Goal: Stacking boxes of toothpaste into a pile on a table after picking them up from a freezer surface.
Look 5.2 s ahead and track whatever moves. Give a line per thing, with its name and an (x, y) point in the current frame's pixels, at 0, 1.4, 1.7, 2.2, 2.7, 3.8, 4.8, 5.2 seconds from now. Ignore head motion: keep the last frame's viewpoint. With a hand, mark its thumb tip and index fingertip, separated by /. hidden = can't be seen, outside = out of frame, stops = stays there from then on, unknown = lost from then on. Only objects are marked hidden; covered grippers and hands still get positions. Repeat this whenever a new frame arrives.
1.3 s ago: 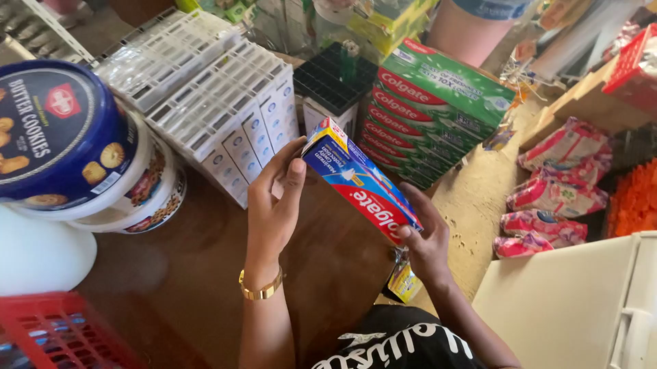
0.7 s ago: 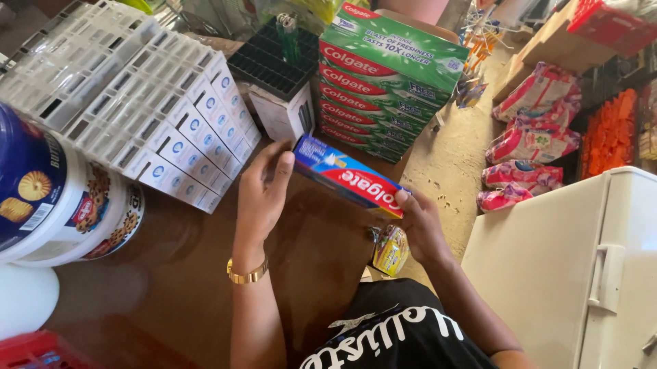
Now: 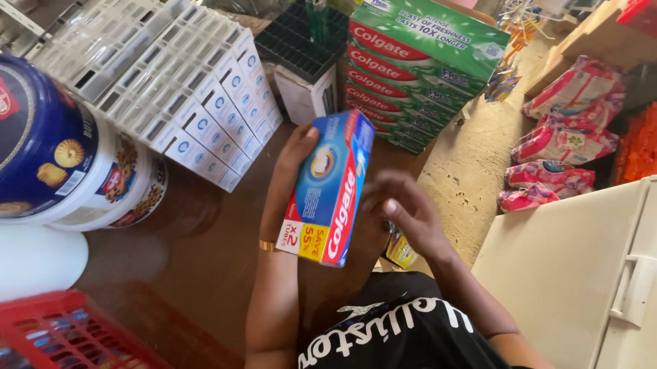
blue Colgate toothpaste box: (328, 189) (362, 160) (358, 150) (359, 147) (360, 148) (357, 151) (356, 152) (357, 145)
left hand: (313, 131)/(328, 122) (326, 159)/(318, 153) (324, 158)/(316, 141) (319, 159)/(307, 137) (312, 159)/(305, 140) (314, 164)/(306, 142) (311, 165)/(304, 143) (308, 163)/(304, 143)
right hand: (388, 206)/(379, 177) (380, 192)/(400, 166) (375, 185)/(395, 162) (380, 183)/(395, 158) (384, 186)/(410, 157) (381, 188)/(402, 161) (384, 189)/(401, 156) (385, 197)/(400, 166)

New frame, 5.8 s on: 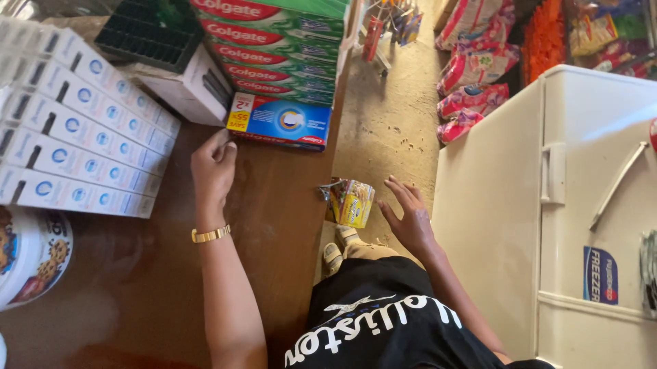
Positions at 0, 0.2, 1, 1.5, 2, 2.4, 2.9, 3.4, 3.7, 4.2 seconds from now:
blue Colgate toothpaste box: hidden hidden outside outside outside outside outside (478, 306) (403, 271) (341, 203)
left hand: (232, 144)/(228, 132) (229, 144)/(222, 130) (448, 290)/(457, 274) outside outside outside outside (474, 346)/(472, 319) (398, 308)/(392, 286) (335, 232)/(328, 213)
right hand: (379, 205)/(386, 180) (386, 217)/(393, 193) (510, 332)/(535, 323) outside outside outside outside (529, 339)/(497, 310) (466, 309)/(452, 256) (380, 244)/(387, 193)

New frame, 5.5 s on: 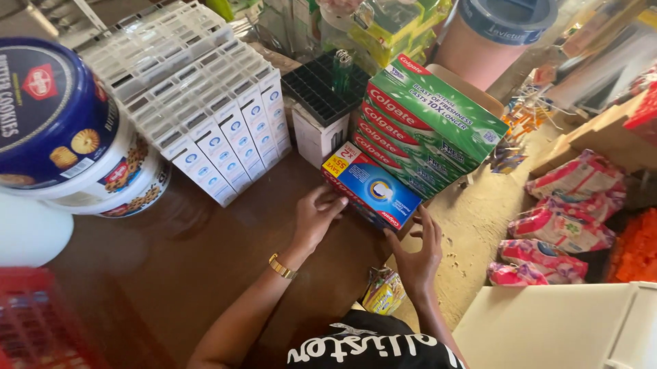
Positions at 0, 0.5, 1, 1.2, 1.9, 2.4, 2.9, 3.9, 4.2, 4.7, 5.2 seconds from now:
left hand: (345, 201)/(338, 188) (340, 195)/(324, 169) (340, 195)/(324, 167) (338, 193)/(323, 167) (335, 189)/(327, 166) (336, 191)/(326, 164) (329, 191)/(319, 162) (329, 185)/(321, 162) stops
right hand: (388, 231)/(421, 204) (394, 228)/(421, 206) (389, 231)/(413, 209) (387, 230)/(408, 209) (391, 234)/(409, 209) (391, 228)/(409, 207) (389, 227)/(410, 201) (384, 225)/(406, 203) (383, 227)/(406, 204) (385, 227)/(410, 205) (383, 226)/(412, 201)

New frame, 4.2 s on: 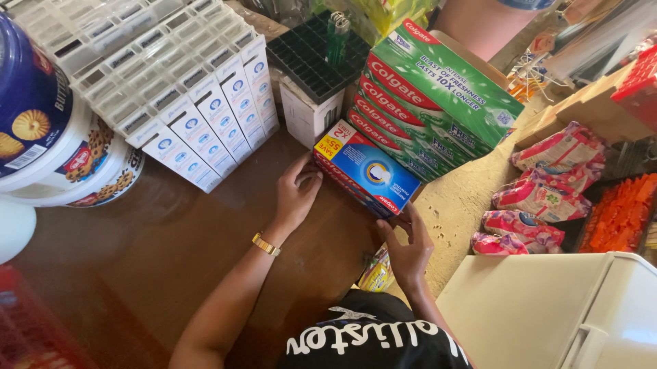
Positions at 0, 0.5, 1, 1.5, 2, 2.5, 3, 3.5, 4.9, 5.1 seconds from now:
blue Colgate toothpaste box: (366, 170) (367, 172) (365, 174) (367, 172) (367, 168) (351, 155) stops
left hand: (320, 173)/(312, 149) (323, 173)/(313, 150) (319, 173)/(313, 154) (314, 174)/(312, 152) (318, 170)/(313, 151) (327, 159)/(321, 141) unknown
right hand: (380, 221)/(405, 197) (382, 221)/(410, 199) (381, 221)/(412, 194) (380, 221)/(416, 195) (388, 224)/(414, 203) (437, 302)/(445, 294) outside outside outside outside

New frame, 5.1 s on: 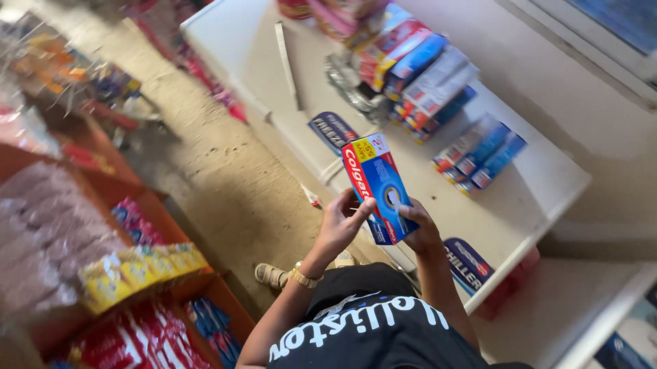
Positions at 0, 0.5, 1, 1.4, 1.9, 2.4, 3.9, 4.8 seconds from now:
blue Colgate toothpaste box: (380, 189) (272, 196) (111, 261) outside outside outside outside outside
left hand: (373, 202)/(369, 193) (259, 216)/(253, 209) (81, 295)/(90, 289) outside outside outside outside outside
right hand: (404, 207)/(383, 195) (289, 213)/(281, 201) (158, 243)/(154, 250) outside outside outside outside outside

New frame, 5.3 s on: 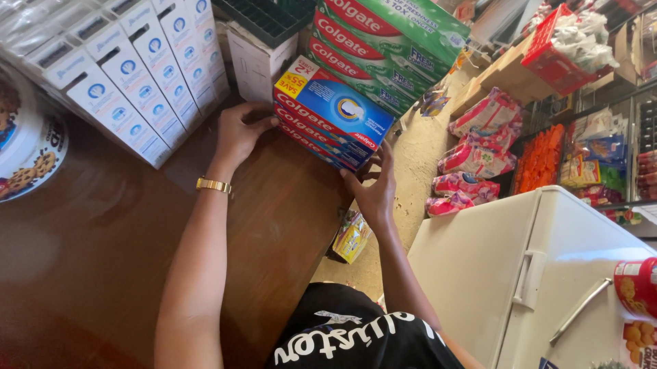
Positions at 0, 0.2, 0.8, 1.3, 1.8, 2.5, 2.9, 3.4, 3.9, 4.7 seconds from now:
left hand: (276, 121)/(273, 109) (275, 120)/(272, 109) (275, 121)/(272, 109) (275, 121)/(271, 110) (276, 118)/(272, 111) (284, 123)/(281, 116) (287, 122)/(284, 113) (288, 120)/(284, 111) (290, 119)/(284, 110) (420, 265)/(423, 262)
right hand: (344, 171)/(385, 136) (345, 170)/(378, 137) (339, 179)/(378, 135) (347, 171)/(372, 134) (347, 171)/(376, 136) (356, 176)/(387, 144) (355, 175)/(388, 142) (359, 162)/(388, 142) (406, 224)/(415, 210) outside

